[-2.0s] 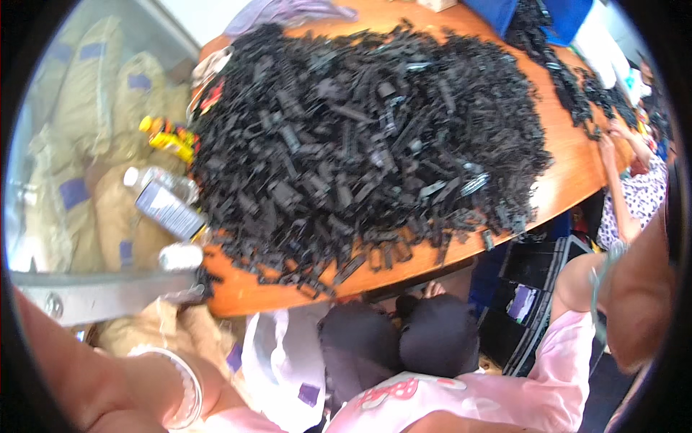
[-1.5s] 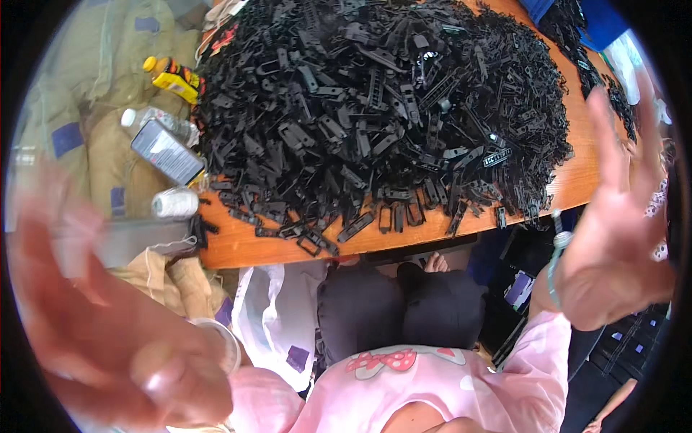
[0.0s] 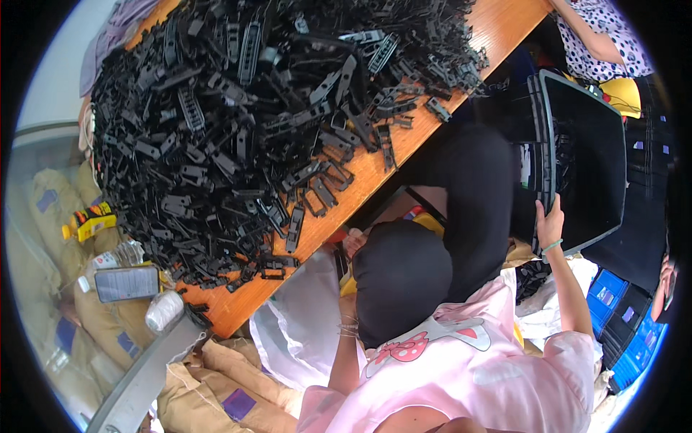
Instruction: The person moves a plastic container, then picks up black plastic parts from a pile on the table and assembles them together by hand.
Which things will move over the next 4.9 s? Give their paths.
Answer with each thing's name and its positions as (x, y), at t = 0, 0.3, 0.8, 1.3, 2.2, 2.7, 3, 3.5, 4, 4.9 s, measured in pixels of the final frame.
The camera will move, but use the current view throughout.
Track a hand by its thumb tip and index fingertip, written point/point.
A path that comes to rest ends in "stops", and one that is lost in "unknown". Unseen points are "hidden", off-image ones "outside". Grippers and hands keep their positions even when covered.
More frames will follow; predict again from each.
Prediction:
black plastic bin: (562, 162) (563, 161) (562, 163) (561, 160) (576, 161) (565, 163) (569, 161) (566, 153) stops
black plastic strip: hidden hidden hidden hidden hidden hidden hidden hidden (386, 148) (396, 173)
right hand: (538, 199)/(547, 191) (539, 202)/(548, 194) (538, 199)/(548, 189) (534, 202)/(543, 193) (529, 197)/(542, 187) (537, 206)/(549, 193) (542, 200)/(557, 183) (441, 160)/(441, 152) (417, 126)/(417, 118) (409, 177)/(405, 169)

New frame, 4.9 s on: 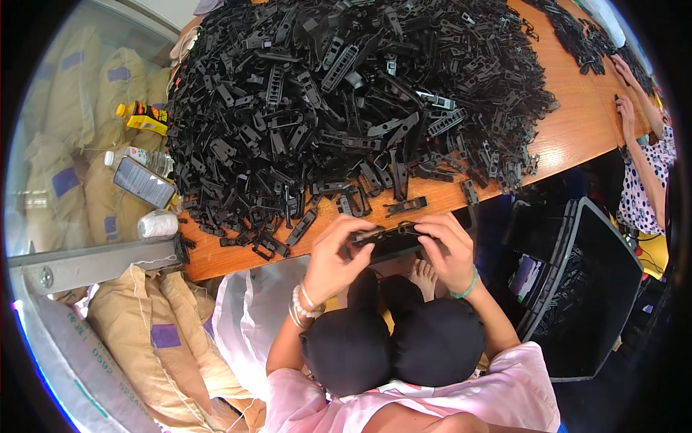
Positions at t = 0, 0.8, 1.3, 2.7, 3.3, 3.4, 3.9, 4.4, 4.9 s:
black plastic strip: (411, 228) (406, 208) (409, 204) (391, 233) (407, 241) (404, 241) (408, 236) (411, 230) (410, 222)
black plastic frame: (368, 235) (395, 209) (404, 203) (389, 228) (403, 241) (400, 241) (404, 236) (407, 230) (406, 221)
black plastic shell: hidden hidden hidden hidden hidden hidden hidden (377, 211) (403, 215)
left hand: (368, 246)/(366, 224) (396, 233)/(404, 209) (385, 216)/(407, 200) (388, 226)/(397, 215) (392, 204)/(395, 198) (405, 187)/(396, 181) (386, 172)/(383, 167) (364, 207)/(371, 199) (389, 217)/(398, 218)
right hand: (420, 237)/(420, 229) (412, 215)/(404, 207) (410, 208)/(404, 201) (401, 249)/(398, 226) (416, 247)/(419, 241) (414, 246)/(416, 240) (417, 244)/(418, 236) (420, 236)/(418, 229) (416, 228)/(417, 225)

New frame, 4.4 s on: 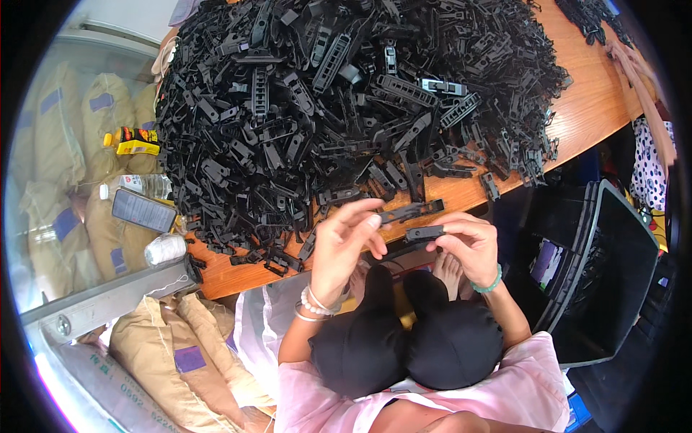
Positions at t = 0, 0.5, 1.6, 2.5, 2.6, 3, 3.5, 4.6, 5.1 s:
black plastic strip: (425, 232) (424, 224) (413, 242) (410, 248) (407, 249) (404, 271) hidden hidden hidden
black plastic frame: (421, 233) (419, 225) (408, 243) (405, 250) (402, 251) (401, 273) hidden hidden hidden
black plastic shell: (387, 216) (416, 219) (410, 242) (408, 249) (405, 250) (403, 272) hidden hidden hidden
black plastic lever: hidden hidden (395, 173) (401, 232) (397, 234) (401, 265) hidden hidden hidden
black plastic frame: hidden hidden hidden (413, 187) (413, 187) (413, 187) (413, 187) (427, 216) (433, 229)
black plastic strip: hidden hidden hidden hidden hidden hidden hidden (471, 164) (470, 206)
left hand: (373, 215)/(379, 203) (401, 223)/(410, 221) (396, 182)/(388, 185) (386, 263)/(397, 217) (390, 266)/(395, 216) (396, 285)/(403, 250) (419, 218)/(418, 211) (428, 224)/(420, 202) (436, 242)/(436, 218)
right hand: (435, 238)/(433, 230) (431, 231)/(431, 228) (425, 245)/(423, 231) (422, 253)/(417, 232) (420, 255)/(415, 232) (414, 274)/(415, 250) (466, 227)/(468, 218) (464, 190)/(469, 185) (471, 210)/(469, 202)

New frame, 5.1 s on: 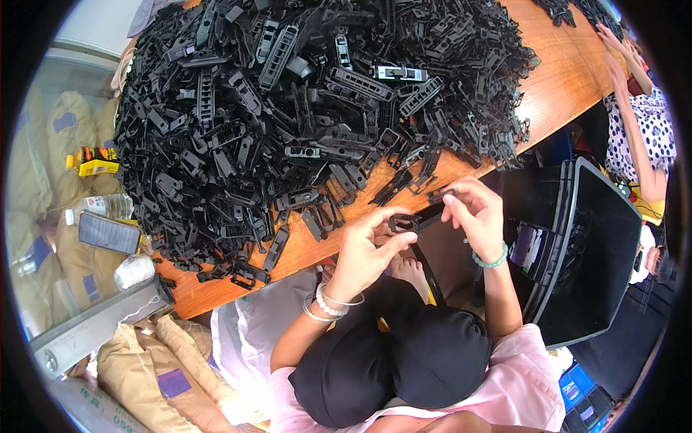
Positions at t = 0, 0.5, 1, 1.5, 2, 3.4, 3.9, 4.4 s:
black plastic frame: (403, 223) (412, 227) (417, 226) (428, 211) (406, 221) (404, 214) (417, 229) (413, 251)
black plastic strip: (441, 195) (422, 229) (422, 227) (432, 208) (412, 221) (407, 213) (420, 228) (417, 249)
black plastic shell: (390, 187) (390, 187) (390, 187) (388, 195) (398, 220) (403, 213) (417, 230) (413, 252)
black plastic lever: hidden hidden hidden hidden hidden (407, 70) (408, 211) (408, 245)
left hand: (408, 236)/(406, 211) (417, 243)/(418, 213) (421, 236)/(422, 207) (383, 207)/(381, 203) (414, 235)/(413, 219) (397, 87)/(389, 85) (410, 237)/(405, 204) (408, 265)/(409, 234)
right hand: (443, 199)/(440, 191) (429, 250)/(422, 227) (431, 248)/(425, 231) (443, 215)/(434, 209) (421, 240)/(420, 231) (416, 219)/(413, 211) (430, 234)/(429, 219) (431, 249)/(426, 231)

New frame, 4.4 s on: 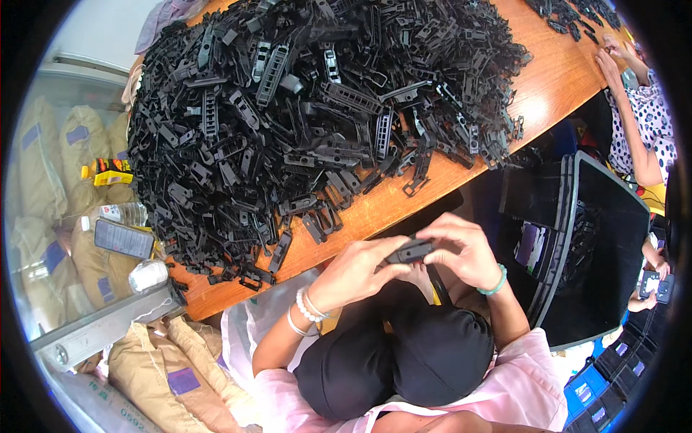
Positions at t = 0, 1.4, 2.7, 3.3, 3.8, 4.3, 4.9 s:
black plastic strip: hidden (397, 214) (417, 214) (408, 222) (409, 224) (401, 225) (416, 238)
black plastic frame: hidden hidden (411, 214) (403, 223) (404, 225) (397, 225) (412, 240)
black plastic shell: hidden hidden hidden (395, 222) (400, 225) (393, 225) (410, 239)
black plastic lever: hidden hidden (384, 134) (384, 134) (384, 134) (383, 172) (381, 219)
left hand: (406, 267)/(406, 237) (308, 248)/(302, 245) (387, 203)/(379, 185) (391, 231)/(398, 205) (415, 236)/(415, 229) (392, 136)/(378, 137) (382, 230)/(384, 197)
right hand: (428, 251)/(422, 233) (412, 219)/(410, 213) (423, 225)/(421, 217) (426, 218)/(420, 215) (421, 228)/(421, 216) (411, 229)/(410, 221) (430, 238)/(421, 220)

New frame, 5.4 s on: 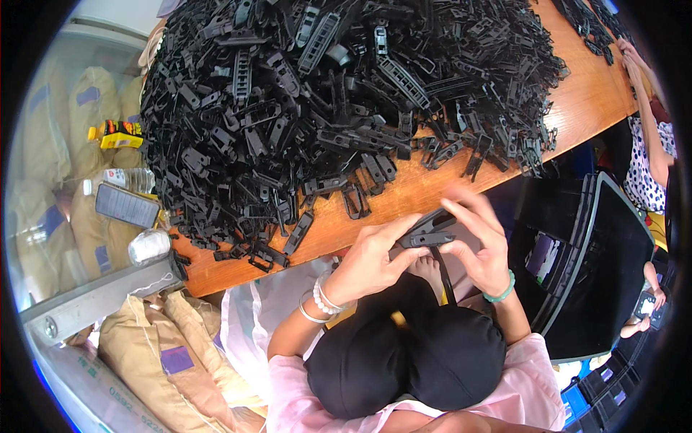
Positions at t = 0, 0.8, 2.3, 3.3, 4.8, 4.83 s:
black plastic frame: hidden hidden (399, 238) (431, 213) (434, 212) (436, 211)
black plastic strip: hidden hidden (406, 234) (436, 210) (440, 212) (441, 211)
black plastic shell: hidden hidden hidden (404, 166) (429, 209) (431, 208)
left hand: (423, 254)/(421, 216) (305, 238)/(301, 233) (391, 211)/(414, 214) (391, 181)/(388, 160) (390, 101)/(399, 77) (391, 116)/(397, 93)
right hand: (443, 239)/(441, 215) (437, 188)/(435, 171) (414, 222)/(407, 212) (445, 221)/(440, 212) (450, 224)/(448, 207) (452, 222)/(450, 206)

